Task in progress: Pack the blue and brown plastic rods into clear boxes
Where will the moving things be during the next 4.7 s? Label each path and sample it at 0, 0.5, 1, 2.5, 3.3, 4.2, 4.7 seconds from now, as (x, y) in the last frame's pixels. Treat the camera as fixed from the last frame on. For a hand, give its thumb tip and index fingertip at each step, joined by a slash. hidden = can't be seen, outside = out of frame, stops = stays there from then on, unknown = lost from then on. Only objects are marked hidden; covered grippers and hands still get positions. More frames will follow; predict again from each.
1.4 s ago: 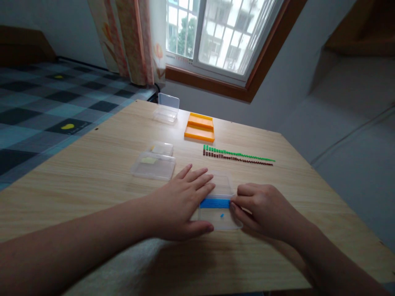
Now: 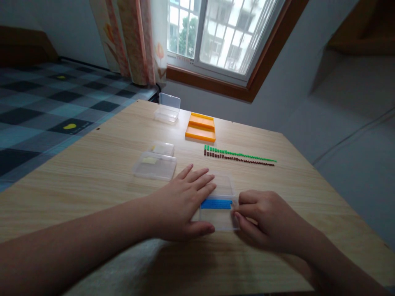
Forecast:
left hand: (215, 230)/(217, 188) (215, 230)/(216, 189) (215, 231)/(216, 189) (210, 225)/(227, 176) (207, 218)/(211, 206) (206, 212)/(207, 205) (205, 211)/(212, 201)
right hand: (238, 214)/(247, 229) (235, 207)/(242, 220) (236, 205)/(240, 220) (238, 181)/(236, 181) (229, 223)/(226, 215) (227, 221)/(222, 210) (227, 221)/(222, 210)

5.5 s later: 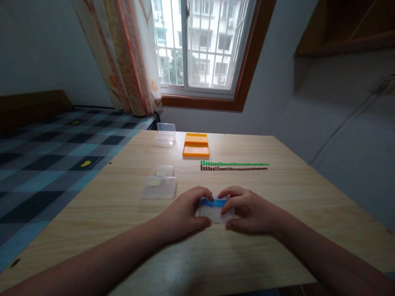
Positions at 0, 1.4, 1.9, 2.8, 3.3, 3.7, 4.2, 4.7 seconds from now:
clear box with blue rods: (216, 210) (148, 227) (151, 213) (153, 210) stops
left hand: (206, 221)/(213, 204) (150, 150)/(146, 146) (148, 148)/(145, 143) (154, 151)/(151, 145) (161, 142)/(160, 136) (162, 143)/(162, 138) (165, 150)/(165, 145) unknown
right hand: (228, 230)/(222, 218) (156, 247)/(156, 230) (158, 228)/(156, 215) (223, 219)/(218, 226) (232, 206)/(223, 213) (231, 204)/(223, 212) (229, 209)/(219, 216) (231, 200)/(222, 206)

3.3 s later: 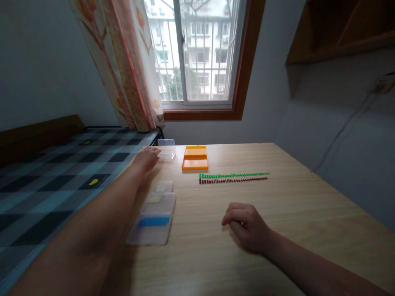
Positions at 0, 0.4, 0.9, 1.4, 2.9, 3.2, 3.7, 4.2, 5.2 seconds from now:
clear hinged box for brown rods: (166, 151) (166, 151) (166, 152) hidden (214, 211) (220, 227) stops
left hand: (163, 156)/(163, 151) (165, 157)/(164, 152) (167, 165)/(167, 160) unknown
right hand: (232, 221)/(223, 230) (231, 220)/(223, 229) (230, 224)/(219, 232) (231, 215)/(222, 221) (249, 194)/(240, 198) (249, 194)/(240, 197) (251, 210)/(241, 218) (243, 246)/(233, 257) (242, 236)/(232, 246)

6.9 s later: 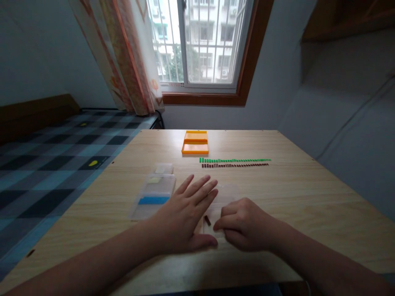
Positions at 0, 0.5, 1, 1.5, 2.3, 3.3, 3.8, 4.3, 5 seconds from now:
short brown rod: (202, 165) (202, 165) (202, 165) (202, 165) (202, 165) (202, 165) (205, 173) (210, 175) (214, 217)
left hand: (219, 248)/(220, 194) (217, 241)/(213, 199) (215, 246)/(214, 201) stops
right hand: (226, 230)/(216, 234) (225, 231)/(216, 235) (220, 225)/(217, 230) (212, 220)/(218, 227) (214, 217)/(218, 224) (208, 167)/(203, 165) (212, 173)/(207, 172) (212, 178)/(211, 177) (217, 220)/(222, 223)

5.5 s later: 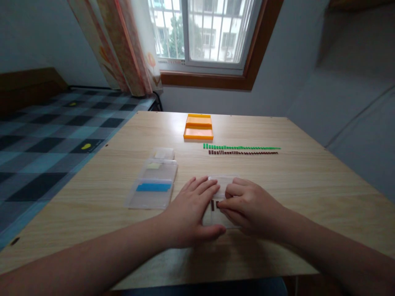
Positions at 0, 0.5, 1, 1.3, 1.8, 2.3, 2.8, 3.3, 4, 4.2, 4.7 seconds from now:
short brown rod: (210, 152) (210, 152) (210, 152) (210, 152) (210, 152) (210, 152) (210, 152) (210, 152) (210, 152) (209, 152) (207, 160)
right hand: (222, 207)/(224, 215) (222, 206)/(225, 216) (224, 207)/(230, 217) (223, 207)/(232, 218) (224, 206)/(233, 217) (223, 207)/(232, 218) (224, 207)/(233, 218) (224, 206)/(231, 217) (224, 163)/(217, 160) (215, 154)/(210, 154) (211, 160)/(207, 159)

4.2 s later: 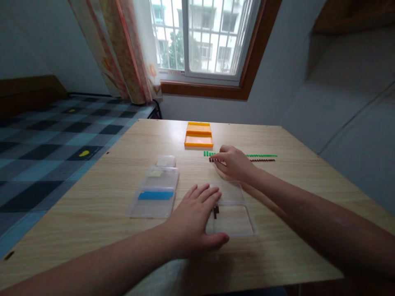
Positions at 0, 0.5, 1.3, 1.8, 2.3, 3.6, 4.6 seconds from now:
short brown rod: (210, 160) (208, 167) (230, 206) (227, 214) (222, 210) stops
right hand: (215, 161)/(211, 161) (211, 168)/(208, 166) (234, 207)/(230, 205) (233, 212)/(229, 216) (230, 212)/(226, 217) (230, 212)/(234, 221) (231, 169)/(227, 168)

